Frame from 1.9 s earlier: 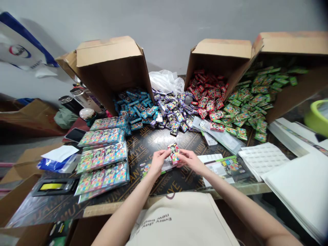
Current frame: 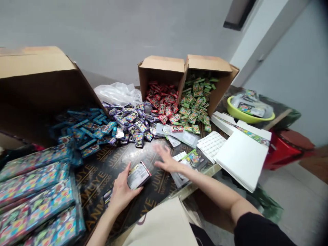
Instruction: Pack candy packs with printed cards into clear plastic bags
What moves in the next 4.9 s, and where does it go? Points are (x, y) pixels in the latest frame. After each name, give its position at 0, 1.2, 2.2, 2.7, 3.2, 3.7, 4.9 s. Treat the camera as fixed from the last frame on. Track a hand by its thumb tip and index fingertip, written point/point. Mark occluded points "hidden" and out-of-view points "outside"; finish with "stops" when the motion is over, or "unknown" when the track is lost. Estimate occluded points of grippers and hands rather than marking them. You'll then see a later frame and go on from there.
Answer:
clear bag with printed card: (131, 181) (101, 205) (123, 185) (120, 190) (121, 193) (135, 186) (140, 194)
green candy packs: hidden (133, 176) (141, 173) (137, 174) (135, 180) (130, 166) (138, 175)
left hand: (138, 186)/(129, 164) (136, 177)/(136, 173) (130, 194)/(120, 166) (128, 199)/(119, 168) (130, 204)/(117, 171) (125, 176)/(129, 168) (133, 176)/(134, 177)
right hand: (156, 160)/(156, 143) (144, 185)/(133, 161) (147, 184)/(133, 154) (145, 185)/(130, 159) (142, 195)/(128, 168) (134, 159)/(137, 150) (144, 170)/(143, 170)

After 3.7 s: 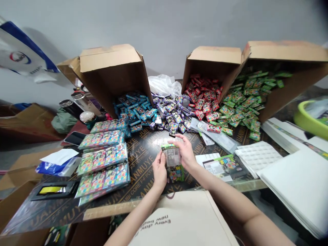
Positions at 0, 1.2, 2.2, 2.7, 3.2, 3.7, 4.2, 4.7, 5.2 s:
clear bag with printed card: (173, 164) (180, 172) (179, 170) (178, 170) (175, 172) (175, 169) (164, 162) (175, 162) (174, 170)
green candy packs: (170, 147) (177, 156) hidden hidden hidden hidden hidden hidden hidden
left hand: (165, 154)/(167, 149) (173, 156)/(173, 157) (174, 155)/(177, 157) (173, 155)/(174, 157) (171, 157)/(172, 158) (170, 155)/(171, 151) (168, 187)/(178, 170) (175, 155)/(176, 145) (172, 154)/(173, 150)
right hand: (175, 142)/(176, 136) (182, 153)/(180, 154) (210, 154)/(210, 154) (204, 149)/(205, 150) (172, 152)/(176, 153) (186, 142)/(185, 139) (206, 159)/(206, 156) (207, 158)/(207, 158) (204, 155)/(203, 154)

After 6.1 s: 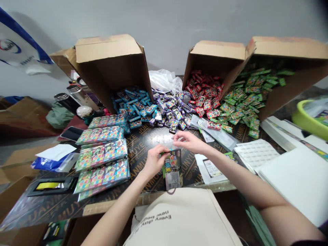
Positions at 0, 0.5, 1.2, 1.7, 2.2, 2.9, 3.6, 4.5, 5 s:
clear bag with printed card: (173, 169) (172, 169) (121, 171) (98, 177) stops
clear bag with printed card: hidden hidden (200, 124) (188, 115) (172, 143) (172, 160) (168, 169) (164, 153) (171, 165)
left hand: (168, 154)/(171, 153) (172, 154)/(168, 155) (132, 186)/(138, 172) (129, 174)/(127, 163) (166, 149)/(174, 151) (171, 152)/(181, 152) (173, 164)/(176, 156) (161, 150)/(162, 153) (162, 146)/(165, 145)
right hand: (174, 144)/(176, 145) (169, 150)/(173, 150) (194, 127)/(195, 122) (197, 117)/(196, 114) (183, 128)/(183, 125) (178, 136)/(185, 130) (175, 161)/(167, 144) (169, 168)/(166, 160) (176, 145)/(172, 144)

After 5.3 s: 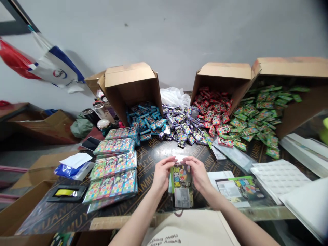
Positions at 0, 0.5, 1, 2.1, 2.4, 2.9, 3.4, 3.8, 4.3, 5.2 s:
clear bag with printed card: (182, 185) (181, 190) (182, 190) (168, 174) (169, 175) (168, 180) (168, 180) (168, 180) (174, 172) (170, 180)
blue candy packs: hidden hidden hidden (144, 137) (144, 137) (147, 145) (158, 165) (186, 165) (193, 168) hidden
left hand: (175, 164)/(176, 159) (177, 167)/(176, 166) (179, 175)/(178, 175) (152, 180)/(149, 171) (163, 178)/(162, 173) (169, 166)/(170, 162) (158, 159)/(160, 161) (180, 165)/(179, 162) (176, 182)/(174, 157) (179, 178)/(175, 164)
right hand: (185, 161)/(183, 161) (184, 166)/(183, 166) (189, 173)/(186, 171) (163, 140)/(164, 128) (156, 127)/(157, 117) (152, 150)/(148, 140) (165, 162)/(162, 159) (191, 175)/(188, 154) (198, 177)/(191, 157) (182, 141)/(182, 137)

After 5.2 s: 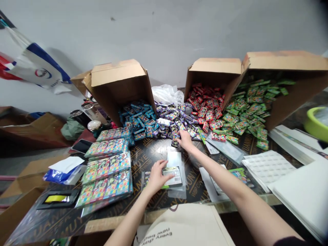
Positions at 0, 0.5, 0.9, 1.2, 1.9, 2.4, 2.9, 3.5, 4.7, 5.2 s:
clear bag with printed card: (164, 178) (160, 181) (164, 177) (163, 175) (163, 173) (164, 175) (157, 179) (164, 176) (163, 172) (164, 173)
purple candy packs: (176, 140) (176, 169) (185, 164) (186, 172) hidden hidden hidden hidden hidden hidden
red candy packs: (218, 137) (218, 137) (218, 137) (218, 137) (216, 136) (214, 136) (169, 170) (184, 164) (180, 167) (180, 168)
green candy packs: hidden hidden hidden hidden hidden hidden hidden hidden (224, 131) (186, 160)
left hand: (173, 176)/(169, 162) (176, 168)/(173, 162) (176, 183)/(173, 162) (171, 186)/(169, 160) (170, 181)/(167, 159) (175, 177)/(170, 158) (172, 164)/(165, 152) (169, 186)/(168, 161) (166, 178)/(165, 159) (171, 183)/(172, 159)
right hand: (175, 138)/(176, 134) (181, 181)/(177, 154) (186, 175)/(183, 155) (188, 182)/(183, 161) (200, 140)/(204, 133) (207, 139)/(218, 129) (182, 184)/(181, 164) (185, 175)/(184, 155) (217, 133)/(230, 125) (188, 169)/(186, 150)

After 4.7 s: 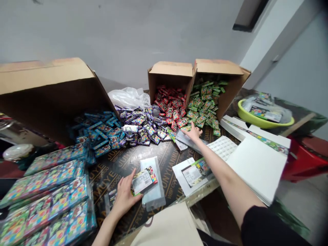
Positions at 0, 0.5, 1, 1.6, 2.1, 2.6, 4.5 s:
clear bag with printed card: (134, 187) (134, 189) (131, 190) (131, 188) (134, 188) (145, 192) (139, 209)
red candy packs: (152, 175) (150, 178) (147, 182) (143, 179) hidden hidden hidden
green candy packs: (189, 128) (156, 166) (157, 171) (155, 164) (153, 178) (140, 168) hidden
left hand: (140, 192)/(136, 170) (145, 196)/(142, 169) (140, 198)/(134, 169) (139, 197)/(131, 167) (143, 195)/(133, 165) (135, 176)/(140, 170) (143, 182)/(143, 180)
right hand: (184, 130)/(192, 122) (160, 174)/(155, 156) (161, 180)/(156, 160) (160, 179)/(157, 158) (158, 189)/(151, 165) (146, 160)/(147, 156) (152, 177)/(151, 168)

